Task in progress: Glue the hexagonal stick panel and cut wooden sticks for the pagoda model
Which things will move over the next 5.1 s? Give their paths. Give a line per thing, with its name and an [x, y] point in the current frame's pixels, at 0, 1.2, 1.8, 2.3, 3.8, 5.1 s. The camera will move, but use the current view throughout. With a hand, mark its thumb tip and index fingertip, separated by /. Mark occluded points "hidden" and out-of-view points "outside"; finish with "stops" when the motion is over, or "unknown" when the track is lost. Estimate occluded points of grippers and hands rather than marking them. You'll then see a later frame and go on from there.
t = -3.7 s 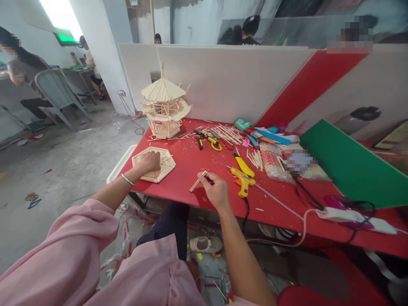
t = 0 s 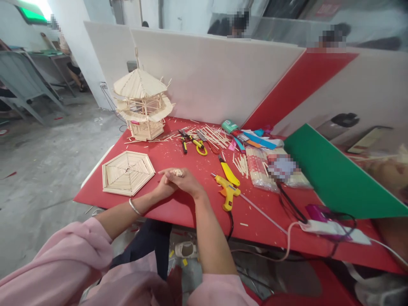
left hand: [183, 178]/[175, 180] [186, 181]/[182, 182] [186, 179]/[182, 188] stops
right hand: [164, 173]/[164, 183] [172, 176]/[177, 167] [188, 170]/[186, 173] [192, 170]/[187, 172] [188, 170]/[187, 176] [188, 171]/[188, 171]

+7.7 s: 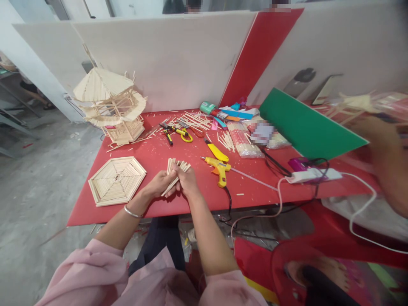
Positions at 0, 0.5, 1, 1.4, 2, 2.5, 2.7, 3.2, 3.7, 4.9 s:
bundle of wooden sticks: [175, 173] [176, 174] [173, 174] [167, 172] [127, 178] [123, 177] [122, 177] [122, 182] stops
left hand: [176, 169]/[178, 189] [172, 163]/[178, 182] [177, 174]/[176, 188] [173, 175]/[169, 187] [125, 178]/[124, 176] [124, 178]/[122, 181] [124, 176]/[122, 180] [176, 156]/[177, 159] [177, 158]/[177, 165] [176, 158]/[177, 167]
right hand: [173, 163]/[174, 173] [177, 159]/[177, 172] [172, 164]/[174, 171] [170, 165]/[170, 171] [165, 169]/[165, 173] [162, 171]/[163, 175] [162, 171]/[163, 175] [168, 168]/[164, 165] [170, 172]/[165, 166] [171, 172]/[165, 166]

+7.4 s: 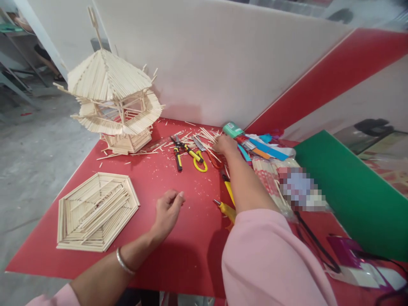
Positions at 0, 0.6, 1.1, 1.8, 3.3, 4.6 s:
handful of thin wooden sticks: [211, 139] [215, 141] [215, 135] [205, 141] [194, 196] [224, 205]
left hand: [183, 192]/[182, 205] [182, 194]/[182, 205] [183, 192]/[183, 204] [177, 189]/[176, 182] [169, 201]/[171, 205] [171, 197]/[173, 195]
right hand: [215, 145]/[216, 143] [219, 145]/[224, 144] [216, 144]/[220, 143] [198, 156]/[190, 157] [180, 204]/[176, 202] [202, 206]/[190, 200]

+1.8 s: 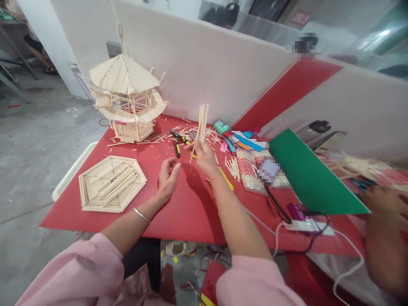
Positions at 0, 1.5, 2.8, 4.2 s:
handful of thin wooden sticks: [201, 128] [193, 166] [214, 172] [157, 163]
left hand: [179, 166]/[177, 162] [174, 170]/[175, 175] [174, 172]/[176, 170] [167, 179]/[168, 183]
right hand: [195, 141]/[188, 144] [181, 176]/[177, 178] [198, 177]/[188, 177] [178, 151]/[187, 142]

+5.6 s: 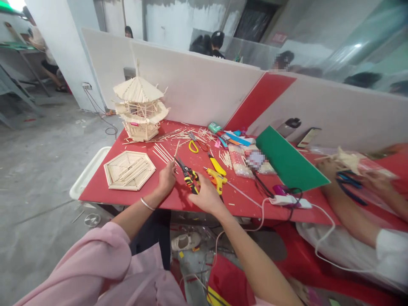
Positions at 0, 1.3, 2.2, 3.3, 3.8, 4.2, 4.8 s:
single thin wooden stick: [175, 154] [169, 159] [181, 166] [170, 164] [159, 165] [141, 155] hidden
black and yellow pliers: [189, 176] [196, 168] [187, 184] [184, 191] [177, 187] [182, 180] [192, 167]
left hand: [172, 169]/[176, 166] [171, 160]/[174, 160] [178, 170]/[168, 177] [169, 167]/[161, 174] [163, 166]/[161, 172] [139, 161]/[139, 166] [125, 156]/[126, 159]
right hand: [191, 194]/[193, 175] [197, 187]/[200, 174] [188, 203]/[185, 185] [183, 209]/[180, 202] [183, 212]/[175, 204] [185, 195]/[189, 188] [195, 179]/[199, 174]

